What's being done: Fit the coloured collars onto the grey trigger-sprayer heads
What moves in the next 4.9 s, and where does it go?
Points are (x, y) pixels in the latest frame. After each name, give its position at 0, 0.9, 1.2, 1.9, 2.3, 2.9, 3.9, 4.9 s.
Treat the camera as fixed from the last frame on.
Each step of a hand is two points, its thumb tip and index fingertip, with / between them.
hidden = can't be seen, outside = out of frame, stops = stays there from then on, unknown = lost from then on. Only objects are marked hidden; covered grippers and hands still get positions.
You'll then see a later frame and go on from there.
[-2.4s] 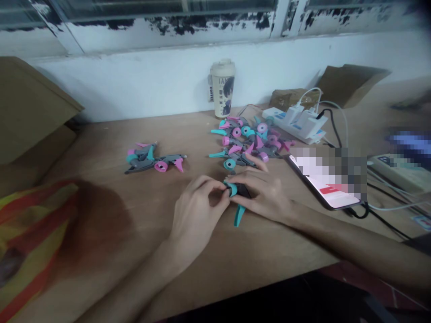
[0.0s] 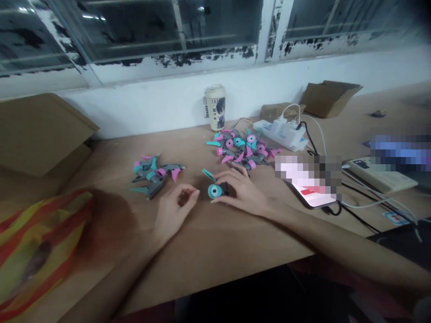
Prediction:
grey sprayer head with teal collar: (221, 188) (215, 198) (214, 195) (213, 195) (213, 195) (213, 194) (219, 191) (217, 192)
small white washer: hidden hidden hidden hidden hidden hidden (201, 191) (212, 196)
left hand: (196, 193)/(195, 192) (215, 205)/(215, 209) (215, 201)/(215, 209) (210, 202)/(211, 208) (210, 200)/(211, 207) (208, 200)/(210, 208) (199, 190)/(200, 194) (210, 199)/(211, 197)
right hand: (214, 201)/(216, 188) (214, 210)/(209, 202) (215, 205)/(211, 198) (214, 205)/(211, 200) (214, 204)/(211, 200) (213, 204)/(212, 201) (214, 201)/(215, 191) (214, 204)/(213, 194)

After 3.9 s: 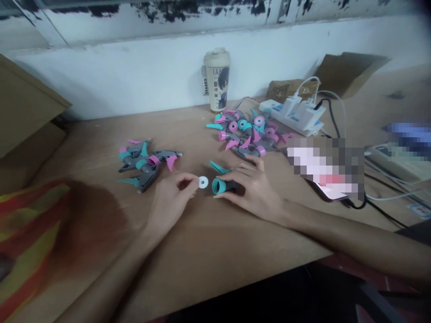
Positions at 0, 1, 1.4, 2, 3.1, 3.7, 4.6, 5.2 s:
grey sprayer head with teal collar: (226, 183) (223, 186) (223, 185) (224, 185) (222, 183) (201, 171) (140, 160) (140, 160)
small white washer: (203, 182) (217, 188) hidden hidden hidden hidden hidden hidden
left hand: (200, 181)/(202, 186) (214, 192)/(216, 190) (212, 193)/(212, 193) (213, 192)/(215, 190) (212, 193)/(214, 191) (171, 181)/(177, 174) (170, 173)/(180, 174) (175, 172)/(180, 173)
right hand: (219, 195)/(220, 183) (220, 199)/(218, 186) (221, 197)/(218, 186) (221, 196)/(218, 186) (220, 193)/(216, 186) (193, 181)/(194, 170) (231, 127)/(235, 125) (235, 129)/(236, 122)

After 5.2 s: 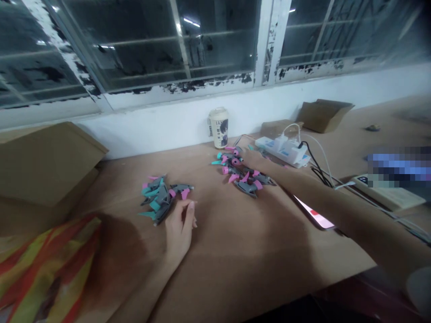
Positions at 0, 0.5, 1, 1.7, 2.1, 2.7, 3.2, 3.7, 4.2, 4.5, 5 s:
grey sprayer head with teal collar: hidden (244, 137) (230, 199) (263, 222) (262, 215) (235, 222) (232, 218) (237, 215) (241, 209) (241, 209) (239, 215)
small white washer: hidden hidden hidden hidden hidden hidden hidden hidden (213, 202) (226, 209) (233, 219)
left hand: (192, 206)/(195, 206) (194, 206)/(198, 207) (209, 211)/(207, 210) (233, 213)/(233, 203) (225, 209)/(227, 207) (232, 229)/(231, 220) (231, 225)/(231, 218) (228, 220)/(227, 222) (211, 206)/(212, 208) (223, 209)/(225, 213) (228, 220)/(224, 223)
right hand: (238, 163)/(238, 157) (240, 141)/(239, 138) (229, 206)/(221, 196) (259, 237)/(253, 219) (257, 229)/(253, 213) (230, 235)/(227, 221) (230, 228)/(228, 219) (233, 221)/(236, 217) (233, 219)/(240, 210) (233, 224)/(236, 212) (233, 227)/(232, 215)

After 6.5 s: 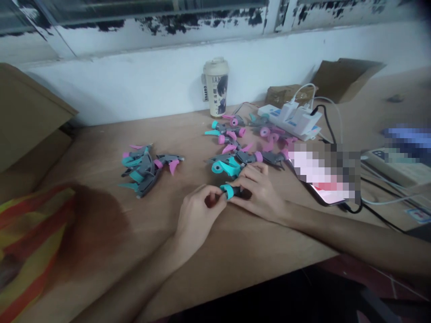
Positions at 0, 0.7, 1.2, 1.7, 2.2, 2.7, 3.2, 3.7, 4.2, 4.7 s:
grey sprayer head with teal collar: (233, 188) (233, 185) (235, 183) (213, 154) (167, 163) (180, 153) stops
grey sprayer head with teal collar: (224, 164) (224, 164) (224, 164) (224, 164) (224, 164) (221, 167) (225, 196) (235, 200) (235, 206) (232, 204)
left hand: (223, 198)/(222, 202) (221, 195)/(224, 191) (224, 200)/(231, 196) (210, 192)/(207, 196) (210, 194)/(212, 195) (204, 185)/(207, 184) (202, 179)/(205, 174) (225, 197)/(223, 187) (226, 202)/(225, 193) (225, 200)/(225, 192)
right hand: (227, 195)/(231, 191) (225, 194)/(228, 187) (230, 191)/(230, 183) (200, 171)/(208, 161) (181, 168)/(185, 157) (218, 173)/(207, 163) (212, 198)/(211, 182) (220, 205)/(219, 192) (221, 213)/(222, 202) (220, 206)/(221, 198)

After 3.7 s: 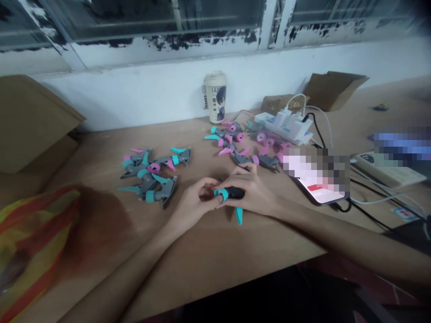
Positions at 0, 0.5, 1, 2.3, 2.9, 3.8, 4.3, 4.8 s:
grey sprayer head with teal collar: (232, 196) (232, 202) (229, 199) (234, 184) (233, 188) (233, 191) (232, 188) (233, 187)
left hand: (224, 197)/(222, 188) (224, 202)/(224, 194) (223, 200)/(224, 193) (214, 180)/(216, 185) (219, 192)/(218, 191) (222, 193)/(219, 203) (222, 195)/(225, 187) (222, 195)/(225, 195)
right hand: (219, 204)/(218, 192) (220, 212)/(221, 202) (219, 205)/(220, 198) (222, 193)/(225, 179) (220, 201)/(222, 185) (220, 202)/(221, 186) (223, 197)/(224, 183) (222, 197)/(224, 184)

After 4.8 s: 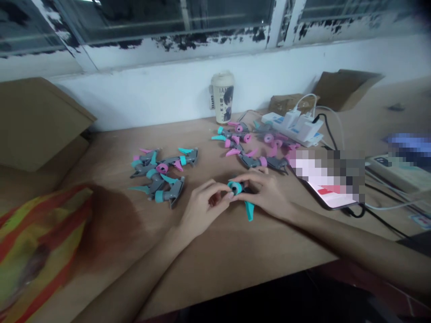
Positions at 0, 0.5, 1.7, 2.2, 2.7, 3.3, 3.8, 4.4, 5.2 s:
grey sprayer head with teal collar: (243, 189) (220, 172) (173, 192) stops
grey sprayer head with teal collar: (226, 132) (226, 132) (222, 134) (213, 117) (250, 200) (243, 206) (245, 205) (244, 198) (246, 187)
left hand: (231, 196)/(233, 196) (204, 185)/(212, 192) (220, 195)/(221, 189) (210, 190)/(211, 186) (231, 195)/(232, 190) (233, 205)/(232, 197) (234, 207)/(228, 199) (230, 201)/(227, 195) (222, 186)/(223, 192)
right hand: (231, 199)/(232, 185) (213, 176)/(214, 168) (219, 133)/(222, 128) (208, 119)/(213, 112) (248, 200)/(239, 193) (234, 215)/(232, 201) (235, 218)/(227, 200) (233, 207)/(230, 195) (236, 194)/(234, 180)

